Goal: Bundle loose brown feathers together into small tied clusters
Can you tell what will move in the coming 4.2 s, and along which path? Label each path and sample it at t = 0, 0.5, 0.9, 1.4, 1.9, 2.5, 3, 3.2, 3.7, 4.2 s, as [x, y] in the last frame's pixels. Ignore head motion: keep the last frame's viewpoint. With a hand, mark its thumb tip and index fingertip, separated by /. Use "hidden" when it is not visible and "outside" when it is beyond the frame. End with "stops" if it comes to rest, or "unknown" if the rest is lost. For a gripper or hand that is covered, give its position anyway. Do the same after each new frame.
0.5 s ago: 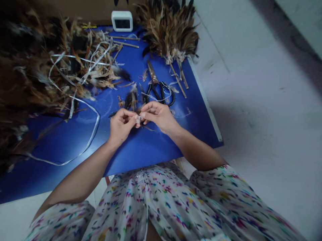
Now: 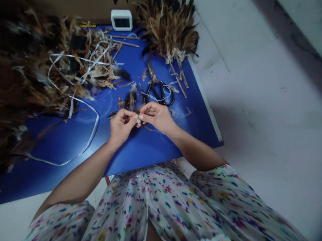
left hand: [141, 116]/[135, 117] [142, 118]/[136, 118] [141, 117]/[134, 116] [138, 115]/[129, 114] [137, 115]/[130, 116] [138, 116]/[137, 112] [137, 117]/[141, 115] [138, 117]/[140, 116] [138, 117]/[138, 117] [138, 117]/[137, 116]
right hand: [137, 117]/[142, 113] [138, 116]/[143, 112] [137, 116]/[143, 113] [137, 117]/[141, 117] [136, 116]/[139, 119] [136, 117]/[139, 120] [137, 117]/[141, 119] [138, 119]/[140, 120] [138, 116]/[140, 117] [137, 119]/[138, 117]

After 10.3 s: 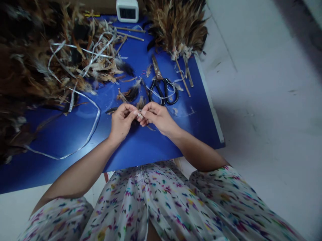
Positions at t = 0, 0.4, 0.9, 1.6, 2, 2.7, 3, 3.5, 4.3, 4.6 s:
small brown feather cluster: [139, 114] [139, 115] [140, 117] [140, 121] [140, 123] [140, 122] [140, 121] [141, 119] [140, 117] [140, 117]
left hand: [139, 111]/[135, 111] [140, 111]/[135, 111] [143, 117]/[134, 111] [143, 119]/[134, 112] [144, 121]/[135, 111] [143, 120]/[140, 111] [144, 121]/[138, 115] [143, 116]/[138, 115] [142, 114]/[137, 115] [142, 114]/[137, 114]
right hand: [139, 110]/[143, 113] [140, 110]/[144, 113] [140, 112]/[143, 112] [139, 116]/[142, 115] [139, 120]/[139, 113] [140, 118]/[143, 118] [139, 116]/[143, 118] [140, 112]/[144, 116] [142, 114]/[142, 117] [142, 117]/[140, 119]

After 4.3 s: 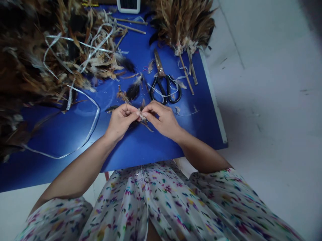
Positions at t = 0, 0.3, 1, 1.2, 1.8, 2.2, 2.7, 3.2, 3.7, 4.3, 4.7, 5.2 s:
left hand: [143, 113]/[137, 113] [143, 113]/[137, 113] [143, 114]/[136, 113] [144, 115]/[136, 114] [145, 116]/[137, 113] [143, 115]/[139, 110] [143, 113]/[138, 112] [142, 113]/[139, 112] [144, 114]/[139, 112] [141, 113]/[138, 112] [140, 112]/[135, 112] [139, 110]/[130, 112]
right hand: [143, 113]/[143, 116] [144, 116]/[141, 118] [142, 115]/[144, 111] [142, 115]/[146, 111] [143, 115]/[150, 108] [142, 115]/[144, 110] [139, 114]/[144, 112] [141, 114]/[142, 114] [141, 114]/[144, 115] [143, 113]/[144, 114] [143, 111]/[147, 112] [146, 110]/[149, 111]

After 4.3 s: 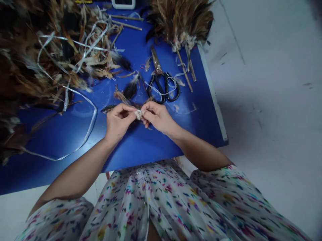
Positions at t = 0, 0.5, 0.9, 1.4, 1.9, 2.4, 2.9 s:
small brown feather cluster: [139, 114] [139, 113] [140, 111] [138, 111] [139, 110] [129, 105] [112, 100]
left hand: [139, 112]/[135, 111] [138, 112]/[132, 112] [136, 109]/[127, 111] [133, 109]/[124, 110] [129, 103]/[138, 117] [140, 114]/[133, 115] [123, 112]/[117, 110]
right hand: [140, 113]/[142, 114] [141, 110]/[144, 112] [143, 110]/[146, 110] [144, 111]/[147, 111] [148, 111]/[145, 113] [147, 110]/[142, 106] [154, 100]/[149, 96]

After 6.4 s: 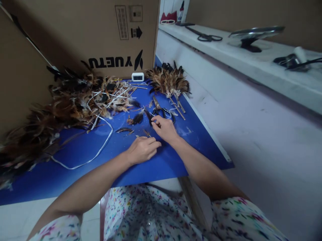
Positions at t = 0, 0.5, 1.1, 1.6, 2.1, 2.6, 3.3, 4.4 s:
clump of loose tan feathers: hidden hidden [118, 108] [123, 115] [130, 115] [133, 119] [134, 119] [131, 116]
long brown feather: hidden hidden hidden hidden hidden hidden [147, 107] [145, 116]
left hand: [156, 146]/[159, 147] [156, 145]/[158, 146] [156, 148]/[156, 149] [156, 147]/[156, 148] [140, 127]/[144, 126] [124, 115]/[126, 114] [128, 116]/[131, 116] [139, 125]/[140, 126]
right hand: [154, 123]/[150, 122] [152, 123]/[147, 123] [122, 112]/[119, 104] [131, 116]/[131, 117] [140, 126]/[140, 126] [141, 124]/[140, 125] [143, 114]/[146, 117] [141, 120]/[144, 122]

